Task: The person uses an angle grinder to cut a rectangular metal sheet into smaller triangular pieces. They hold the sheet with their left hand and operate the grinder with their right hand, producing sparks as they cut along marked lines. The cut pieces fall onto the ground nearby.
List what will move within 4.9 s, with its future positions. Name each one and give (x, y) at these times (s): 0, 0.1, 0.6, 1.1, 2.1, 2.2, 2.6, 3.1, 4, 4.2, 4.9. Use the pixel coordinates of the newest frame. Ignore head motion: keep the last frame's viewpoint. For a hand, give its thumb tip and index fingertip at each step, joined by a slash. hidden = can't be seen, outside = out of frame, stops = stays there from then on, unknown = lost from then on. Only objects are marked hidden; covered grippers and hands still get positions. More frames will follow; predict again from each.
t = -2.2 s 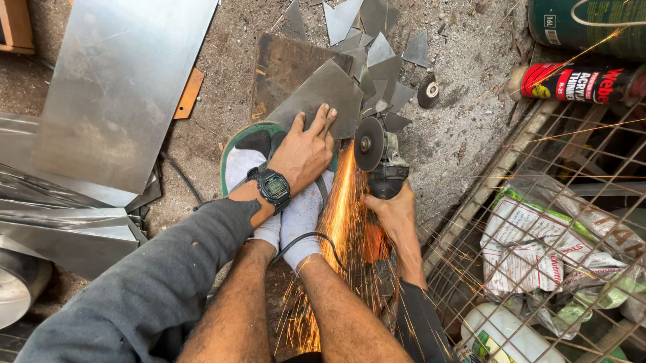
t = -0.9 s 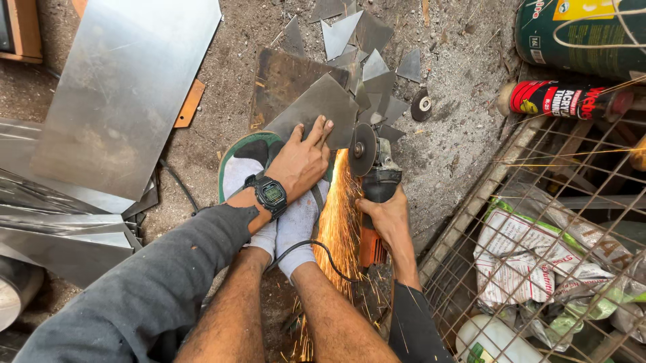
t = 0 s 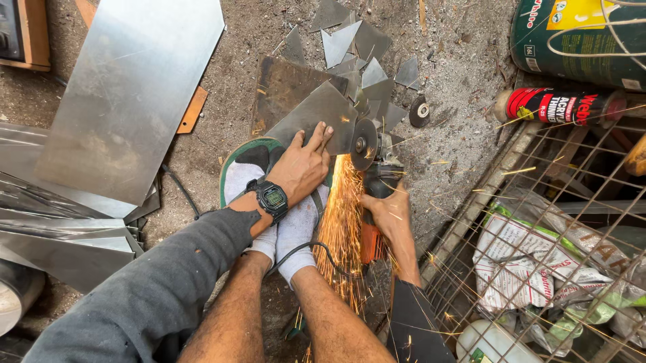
orange and black angle grinder: (380, 182) (381, 179) (381, 175) (382, 171) (382, 170) (381, 170) (384, 184) (390, 200) (393, 201) (394, 195) (411, 186)
kite-shaped grey metal piece: (320, 114) (320, 114) (320, 115) (320, 114) (319, 113) (319, 113) (325, 115) (322, 124) (313, 56) (330, 72) (101, 179)
left hand: (317, 164)/(318, 146) (317, 165)/(317, 146) (317, 165)/(316, 147) (317, 164)/(317, 146) (317, 165)/(317, 147) (317, 165)/(317, 147) (279, 156)/(290, 136) (243, 148)/(235, 149) outside (314, 42)/(318, 33) (51, 165)/(25, 142)
right hand: (361, 199)/(373, 183) (363, 199)/(376, 183) (363, 195)/(375, 179) (363, 191)/(376, 175) (361, 192)/(374, 173) (362, 191)/(375, 172) (369, 193)/(376, 182) (375, 206)/(378, 200) (375, 209)/(374, 205) (378, 207)/(376, 203) (398, 197)/(392, 194)

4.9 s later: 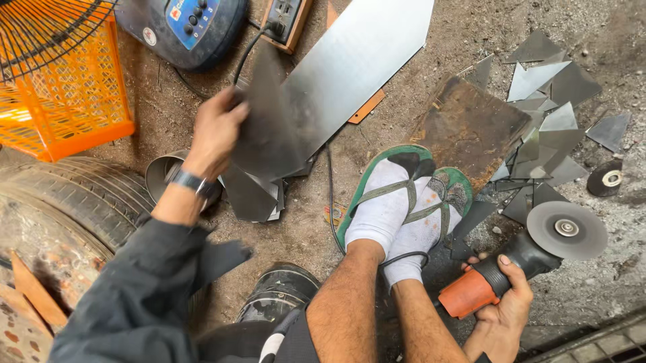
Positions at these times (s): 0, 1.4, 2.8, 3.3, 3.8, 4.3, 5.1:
orange and black angle grinder: (525, 257) (491, 253) (508, 261) (518, 277) (500, 280) (495, 286) (481, 285)
kite-shaped grey metal piece: (268, 126) (261, 167) (295, 127) stops
long silver metal sheet: (355, 66) (355, 66) (392, 80) (456, 101) (448, 125) (437, 115) (488, 113)
left hand: (245, 107)/(239, 87) (239, 156)/(235, 145) (350, 87)/(349, 78) (438, 48)/(454, 49) (472, 93)/(495, 90) (373, 127)/(363, 127) (458, 84)/(468, 69)
right hand: (503, 261)/(497, 256) (471, 255)/(465, 252) (484, 263)/(482, 258) (493, 271)/(497, 267) (478, 274)/(485, 272) (475, 283)/(485, 280) (457, 281)/(473, 277)

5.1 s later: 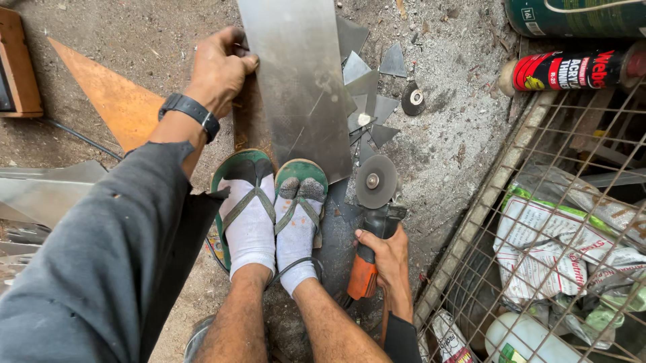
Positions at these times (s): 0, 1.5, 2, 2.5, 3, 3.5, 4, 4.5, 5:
orange and black angle grinder: (378, 222) (370, 224) (368, 225) (369, 224) (370, 223) (371, 218) (370, 212) (370, 206) (370, 198)
long silver metal sheet: (298, 71) (307, 90) (306, 94) (306, 95) (306, 96) (305, 93) (302, 91) stops
left hand: (254, 56)/(254, 37) (281, 87)/(267, 43) (283, 104)/(273, 51) unknown
right hand: (359, 232)/(370, 219) (352, 242)/(372, 220) (351, 243)/(371, 220) (351, 244)/(371, 218) (351, 242)/(370, 217) (354, 239)/(372, 216) (354, 234)/(371, 210) (352, 226)/(370, 204) (351, 217)/(369, 196)

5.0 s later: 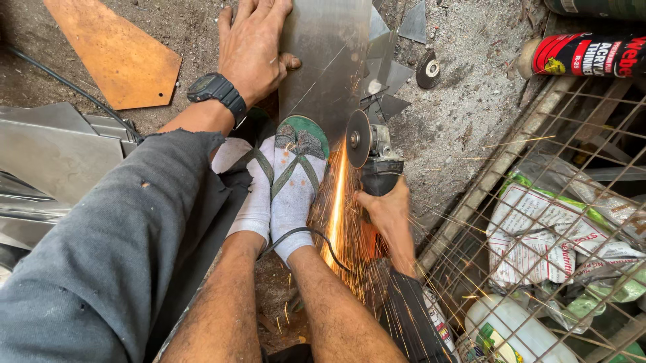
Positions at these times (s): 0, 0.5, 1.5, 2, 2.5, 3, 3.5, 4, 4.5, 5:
orange and black angle grinder: (380, 176) (381, 169) (383, 156) (384, 148) (385, 140) (386, 131) (388, 123) (389, 116) (390, 107) (390, 100)
left hand: (297, 61)/(290, 3) (296, 60)/(288, 1) (294, 66)/outside (293, 66)/outside (293, 67)/outside stops
right hand: (358, 194)/(378, 174) (357, 190)/(378, 168) (360, 176)/(380, 154) (361, 171)/(382, 149) (361, 164)/(381, 142) (363, 155)/(382, 133) (365, 149)/(385, 126) (365, 142)/(383, 120) (366, 134)/(386, 112) (365, 127)/(385, 106)

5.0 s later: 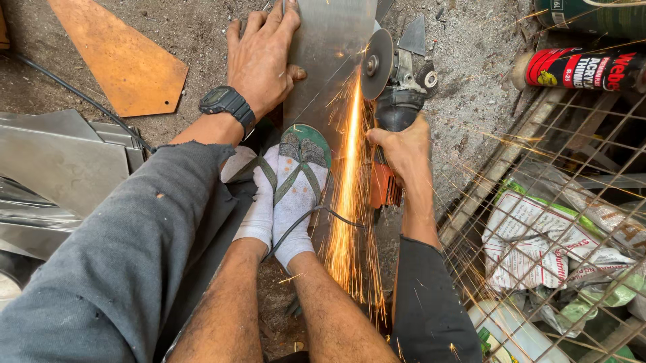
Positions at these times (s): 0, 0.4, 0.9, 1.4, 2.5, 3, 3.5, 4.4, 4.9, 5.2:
orange and black angle grinder: (397, 109) (398, 106) (399, 103) (392, 132) (373, 205) (372, 208) (373, 204) (369, 202) (374, 191) (372, 188)
long silver metal sheet: (330, 51) (330, 52) (331, 52) (330, 52) (331, 59) (331, 61) (327, 50) (328, 45) (327, 42) (322, 22)
left hand: (300, 73)/(295, 4) (301, 73)/(295, 6) (302, 73)/(296, 3) (300, 76)/(295, 6) (300, 72)/(297, 23) (301, 76)/(298, 19) (297, 79)/(292, 7) (296, 78)/(291, 5) (283, 64)/(292, 12) (305, 130)/(314, 104)
right hand: (372, 134)/(391, 114) (374, 131)/(391, 110) (373, 127)/(394, 106) (367, 154)/(388, 133) (352, 219)/(369, 200) (353, 223)/(369, 203) (355, 220)/(369, 201) (353, 217)/(366, 200) (354, 209)/(370, 190) (353, 205)/(368, 187)

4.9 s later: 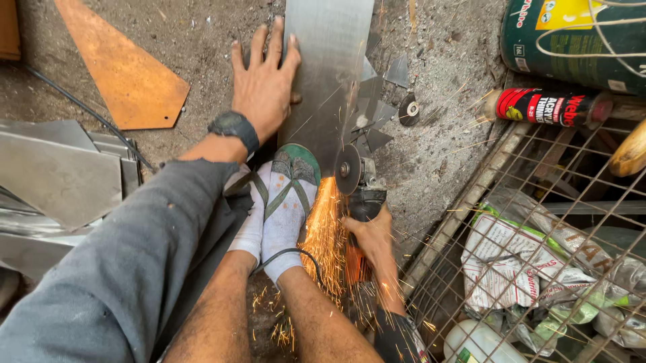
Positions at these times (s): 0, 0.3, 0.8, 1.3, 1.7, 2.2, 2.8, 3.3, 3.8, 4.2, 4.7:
orange and black angle grinder: (364, 205) (362, 202) (363, 195) (360, 198) (362, 193) (366, 191) (367, 184) (364, 183) (366, 180) (368, 172) (369, 167)
long silver metal sheet: (324, 69) (321, 51) (323, 38) (325, 40) (324, 42) (326, 49) (324, 48) (323, 45) (323, 45) (324, 41) (323, 39)
left hand: (283, 86)/(294, 41) (302, 147)/(311, 123) (310, 157)/(303, 137) (310, 158)/(302, 139) (311, 159)/(304, 138) (310, 160)/(304, 134) stops
right hand: (345, 222)/(360, 204) (344, 218)/(359, 201) (345, 213)/(359, 196) (343, 213)/(358, 196) (345, 210)/(359, 194) (349, 209)/(362, 193) (346, 201)/(359, 188) (344, 202)/(358, 186) (346, 199)/(360, 182) (350, 192)/(362, 177) (351, 187)/(365, 174)

